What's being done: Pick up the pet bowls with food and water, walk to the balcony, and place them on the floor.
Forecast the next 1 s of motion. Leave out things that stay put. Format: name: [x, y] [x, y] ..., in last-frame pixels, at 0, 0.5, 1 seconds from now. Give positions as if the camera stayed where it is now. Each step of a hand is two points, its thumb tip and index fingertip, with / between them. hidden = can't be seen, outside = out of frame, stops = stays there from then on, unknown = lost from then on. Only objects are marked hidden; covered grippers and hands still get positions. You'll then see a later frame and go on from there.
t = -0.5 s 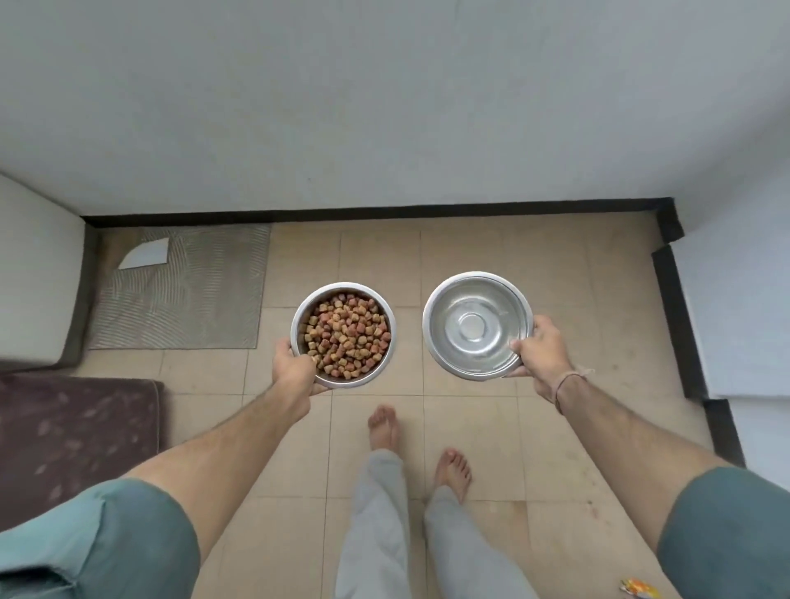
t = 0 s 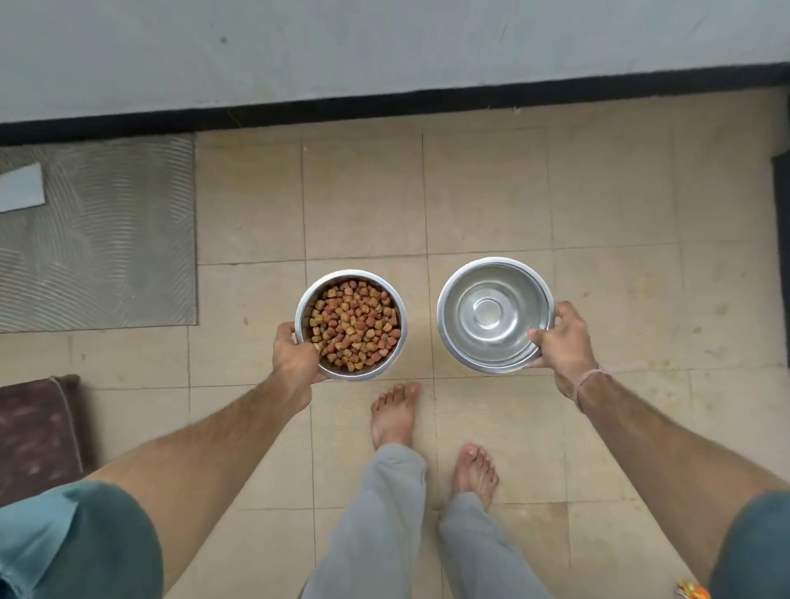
steel bowl of kibble: [352, 325] [365, 320] [370, 315]
steel bowl of water: [495, 315] [470, 318] [467, 314]
left hand: [311, 353]/[308, 327] [337, 341]/[332, 323] [344, 334]/[340, 317]
right hand: [535, 335]/[536, 317] [499, 334]/[500, 321] [494, 330]/[495, 317]

